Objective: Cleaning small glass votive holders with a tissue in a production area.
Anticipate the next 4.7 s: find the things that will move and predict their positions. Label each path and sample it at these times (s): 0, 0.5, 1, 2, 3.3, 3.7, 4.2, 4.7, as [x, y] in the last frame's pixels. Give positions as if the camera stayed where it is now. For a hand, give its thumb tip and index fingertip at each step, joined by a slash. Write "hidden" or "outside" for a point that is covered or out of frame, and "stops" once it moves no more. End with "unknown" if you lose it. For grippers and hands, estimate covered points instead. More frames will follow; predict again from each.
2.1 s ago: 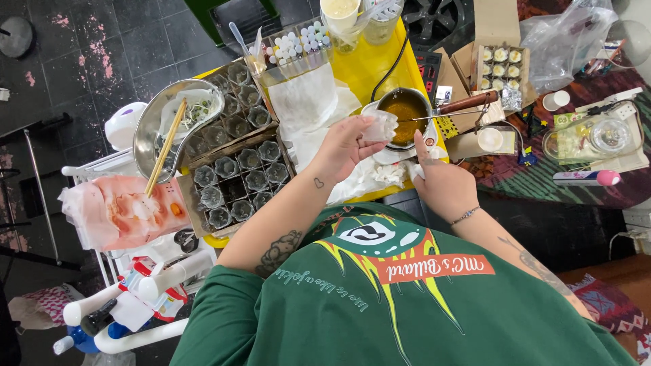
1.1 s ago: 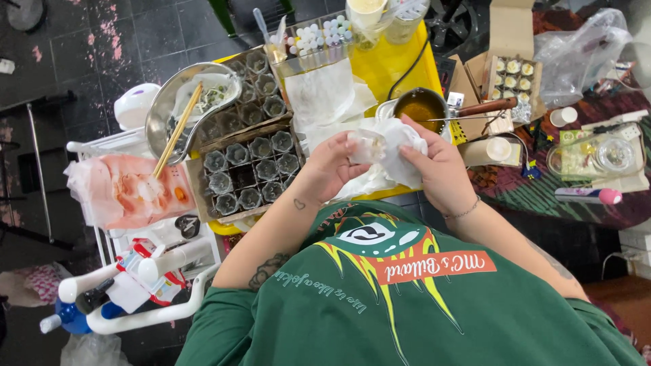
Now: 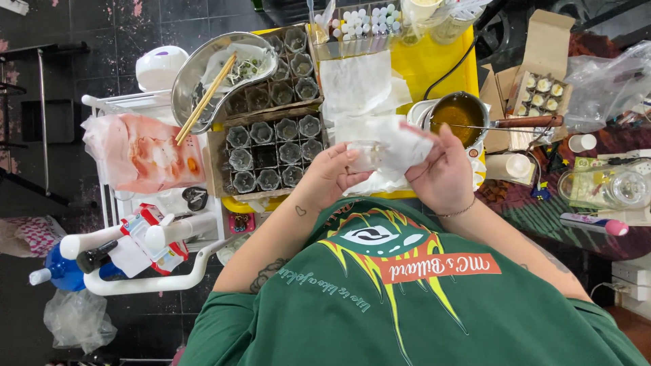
small clear glass votive holder: [365, 156] [373, 174] [379, 177] [372, 165] [382, 168] [374, 160] [372, 159] [383, 161]
crumpled white tissue: [401, 144] [385, 163] [410, 153] [412, 156] [406, 153] [395, 156] [407, 162] [394, 158]
left hand: [354, 153]/[363, 145] [364, 159]/[378, 165] [370, 165]/[390, 164] [361, 156]/[380, 156] [371, 162]/[382, 156] [364, 150]/[378, 143] [362, 156]/[368, 139] [394, 177]/[375, 127]
right hand: [442, 128]/[401, 126] [389, 170]/[387, 158] [419, 150]/[415, 131] [426, 150]/[423, 132] [416, 146]/[407, 137] [395, 177]/[392, 164] [427, 157]/[420, 136] [405, 167]/[398, 147]

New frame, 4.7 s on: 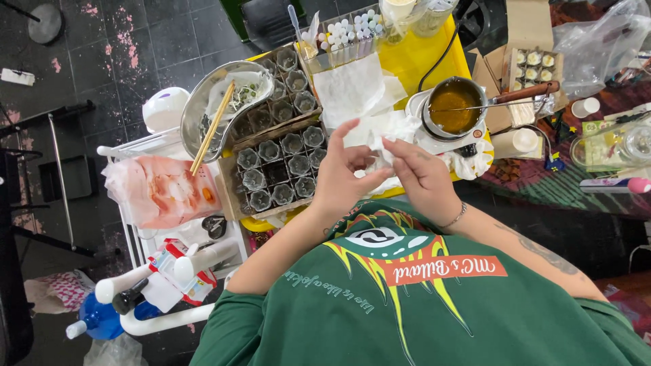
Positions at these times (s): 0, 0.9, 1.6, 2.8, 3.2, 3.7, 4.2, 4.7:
small clear glass votive holder: [374, 160] [386, 167] [388, 167] [502, 162] [492, 159] [488, 160] [454, 157] [421, 155]
crumpled white tissue: [384, 156] [400, 165] [397, 157] [496, 174] [488, 169] [483, 167] [445, 161] [425, 158]
left hand: [387, 174]/[361, 128] [394, 189]/[376, 138] [397, 184]/[392, 158] [423, 158]/[429, 126] [422, 157]/[422, 121] [426, 158]/[422, 115] [450, 195]/[444, 130] [435, 175]/[412, 126]
right hand: [396, 163]/[387, 144] [408, 169]/[401, 153] [411, 153]/[394, 144] [535, 158]/[510, 146] [526, 149]/[493, 139] [520, 150]/[488, 140] [472, 127]/[449, 140] [443, 125]/[432, 136]

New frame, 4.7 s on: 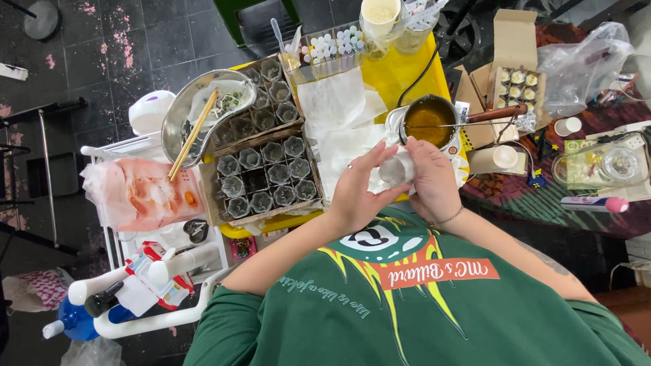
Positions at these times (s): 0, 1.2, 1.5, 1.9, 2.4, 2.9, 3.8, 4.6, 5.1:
small clear glass votive holder: [395, 170] [388, 182] [396, 180] [430, 186] [471, 188] [468, 187] [381, 169] [357, 165] [365, 170]
crumpled white tissue: [399, 173] [401, 197] [402, 196] [427, 205] [466, 215] [465, 213] [397, 192] [371, 164] [381, 184]
left hand: [406, 189]/[384, 142] [401, 199]/[393, 184] [406, 199]/[401, 163] [411, 190]/[412, 135] [417, 168]/[422, 136] [404, 180]/[407, 144] [385, 194]/[370, 135] [365, 179]/[328, 126] [370, 188]/[336, 140]
right hand: [416, 142]/[406, 152] [412, 176]/[390, 170] [416, 174]/[396, 160] [452, 165]/[418, 153] [489, 174]/[448, 163] [487, 172]/[445, 162] [398, 148]/[373, 153] [377, 177]/[369, 152] [387, 176]/[375, 159]

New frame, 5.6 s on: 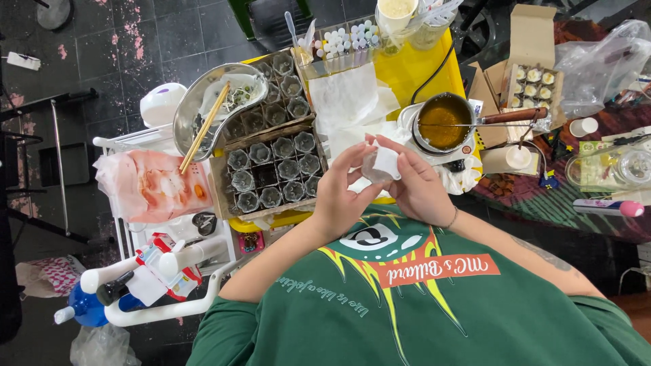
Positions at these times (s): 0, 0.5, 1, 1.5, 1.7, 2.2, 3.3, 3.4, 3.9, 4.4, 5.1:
small clear glass votive holder: [379, 166] [385, 182] [300, 172] [259, 176] stops
crumpled white tissue: [387, 163] [382, 160] [403, 191] [398, 189] [400, 189] [395, 190] [402, 196] [405, 193] [446, 182] [447, 171] [442, 174]
small clear glass votive holder: [270, 197] [270, 197] [270, 197] [268, 197] [267, 197] [266, 196] [310, 163] [330, 155] [423, 130] [428, 134] [419, 127]
left hand: [384, 185]/[364, 144] [377, 193]/[381, 168] [318, 179]/[278, 154] [272, 179]/[236, 161] [268, 181]/[239, 167] [275, 204]/[253, 194] [298, 166]/[311, 150] [317, 159]/[328, 141] [427, 145]/[417, 122] [431, 149]/[426, 124] [420, 129]/[409, 117]
right hand: [402, 156]/[379, 138] [393, 154]/[376, 153] [398, 170]/[387, 178] [395, 172]/[386, 183] [397, 171]/[388, 182] [391, 172]/[381, 183] [399, 178]/[390, 188] [405, 180]/[395, 185] [431, 180]/[452, 133] [432, 167]/[441, 134] [425, 173]/[443, 126]

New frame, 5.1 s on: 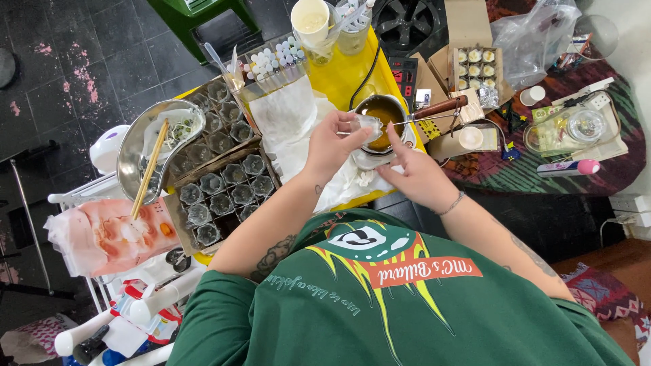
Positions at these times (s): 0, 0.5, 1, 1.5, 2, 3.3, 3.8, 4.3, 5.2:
crumpled white tissue: [397, 170] [391, 169] [399, 172] [404, 164] [396, 167] [414, 171] [428, 164] [401, 173] [349, 160]
small clear glass votive holder: [366, 128] [355, 128] [354, 129] [363, 132] [368, 129] [376, 132] [375, 130] [362, 129] [338, 159]
left hand: [367, 130]/[357, 119] [343, 117]/[353, 121] [340, 115]/[355, 124] [353, 117]/[361, 124] [360, 113]/[365, 120] [372, 127]/[372, 122] [374, 134]/[366, 118] [349, 112]/[367, 126] [331, 149]/[335, 145]
right hand: [380, 172]/[389, 122] [386, 174]/[396, 125] [397, 181]/[405, 140] [386, 163]/[383, 123] [384, 168]/[383, 120] [410, 155]/[390, 132] [423, 149]/[394, 131] [409, 170]/[401, 129] [361, 163]/[347, 138]

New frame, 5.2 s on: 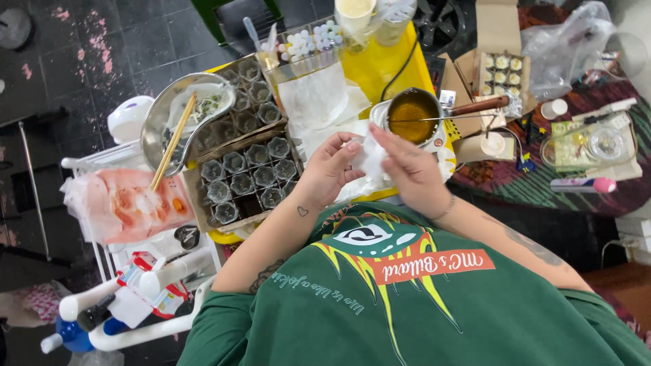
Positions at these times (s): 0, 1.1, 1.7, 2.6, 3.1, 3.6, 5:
crumpled white tissue: [371, 158] [337, 169] [366, 159] [343, 161] [344, 171] [370, 154] [348, 156]
small clear glass votive holder: [358, 156] [338, 172] [326, 174] [340, 178] [334, 173] [339, 168] [335, 158]
left hand: [352, 145]/[356, 142] [334, 161]/[340, 162] [312, 155]/[337, 161] [329, 162]/[335, 165] [327, 156]/[340, 157] [325, 153]/[339, 157] [320, 148]/[327, 144]
right hand: [383, 162]/[373, 135] [337, 161]/[341, 159] [379, 148]/[371, 146] [353, 158]/[341, 150] [354, 176]/[338, 155] [378, 149]/[369, 132] [351, 172]/[352, 162]

